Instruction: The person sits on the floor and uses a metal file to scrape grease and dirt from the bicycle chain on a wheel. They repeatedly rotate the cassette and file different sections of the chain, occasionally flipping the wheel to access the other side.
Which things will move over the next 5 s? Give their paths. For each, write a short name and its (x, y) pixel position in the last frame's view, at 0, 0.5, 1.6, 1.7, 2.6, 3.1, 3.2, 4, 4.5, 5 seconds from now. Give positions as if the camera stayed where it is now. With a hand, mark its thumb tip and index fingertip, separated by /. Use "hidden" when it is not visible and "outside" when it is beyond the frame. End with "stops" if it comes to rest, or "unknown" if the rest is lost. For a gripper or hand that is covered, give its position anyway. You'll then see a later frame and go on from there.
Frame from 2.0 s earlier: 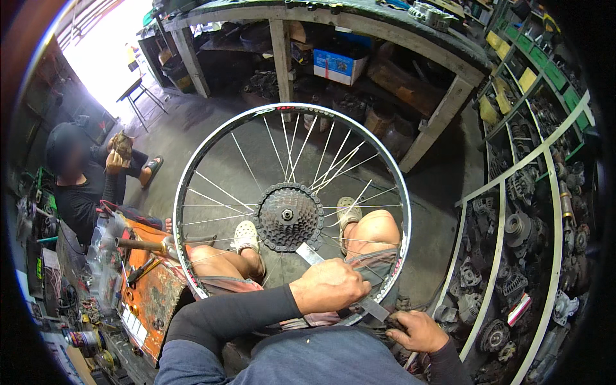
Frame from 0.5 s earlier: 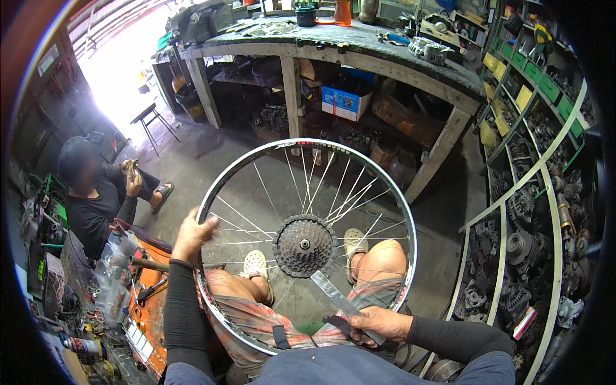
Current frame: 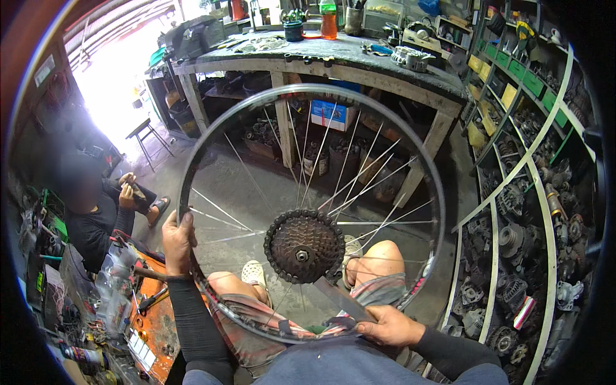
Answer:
spoked bicycle wheel with cassette: (308, 223) (339, 217) (287, 259) (283, 261) (293, 254) (296, 257) (299, 256) (295, 251) (293, 254) (298, 255)
flat metal bar tool with chain (chain whip): (348, 304) (386, 306) (330, 305) (328, 304) (319, 282) (319, 286) stops
left hand: (191, 211)/(192, 212) (268, 236)/(275, 239) (286, 231)/(297, 203) (284, 225)/(290, 205) (292, 231)/(287, 231) (268, 216)/(259, 224) (268, 215)/(259, 222) (262, 212)/(254, 218) stops
right hand: (355, 327)/(357, 324) (392, 332)/(410, 320) (346, 324)/(358, 309) (345, 321)/(357, 308) (330, 292)/(332, 288) (334, 295)/(334, 291) (335, 296)/(336, 292) (328, 295)/(332, 291) stops

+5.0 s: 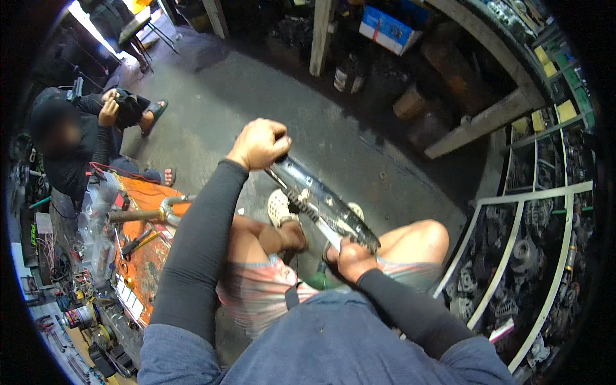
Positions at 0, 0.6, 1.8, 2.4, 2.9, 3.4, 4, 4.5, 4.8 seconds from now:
spoked bicycle wheel with cassette: (316, 197) (312, 194) (313, 197) (314, 190) (315, 185) (305, 195) (319, 161) (445, 288) (363, 290)
flat metal bar tool with chain (chain whip): (331, 237) (329, 236) (329, 238) (335, 234) (333, 232) (327, 235) (350, 212) (454, 300) (435, 289)
left hand: (283, 139)/(273, 142) (282, 145)/(274, 147) (285, 146)/(278, 148) (292, 141)/(284, 141) (293, 140)/(285, 140) (287, 150)/(285, 146) (367, 127)/(320, 121) unknown
right hand: (338, 248)/(343, 242) (338, 246)/(342, 245) (341, 247)/(343, 244) (344, 249)/(346, 246) (341, 249)/(345, 247) (335, 255)/(342, 248) (355, 236)/(360, 223) (455, 326)/(456, 298) (459, 317)/(452, 284)

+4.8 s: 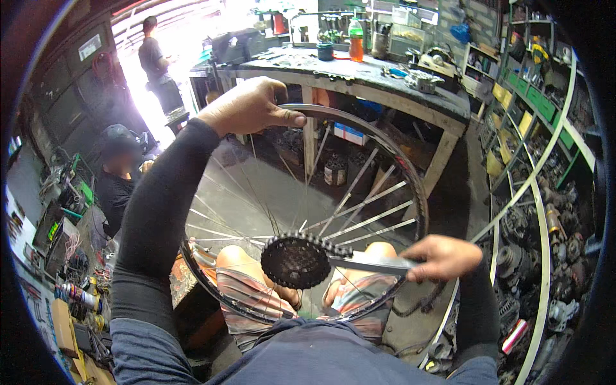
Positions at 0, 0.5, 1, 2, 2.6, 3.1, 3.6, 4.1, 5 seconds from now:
flat metal bar tool with chain (chain whip): (377, 264) (368, 233) (376, 233) (377, 242) (364, 210) (369, 243) stops
left hand: (303, 123)/(278, 109) (308, 178)/(306, 147) (306, 272)/(304, 222) (312, 269)/(302, 222) (314, 269)/(290, 230) (302, 271)/(290, 224) (307, 271)/(294, 220) (305, 272)/(293, 223) (305, 273)/(297, 227)
right hand: (408, 282)/(397, 264) (391, 241)/(393, 227) (396, 238)/(393, 221) (386, 247)/(398, 234) (380, 208)/(382, 189) (377, 248)/(394, 238) (380, 249)/(396, 237) (375, 245)/(394, 237) (376, 246)/(394, 237)

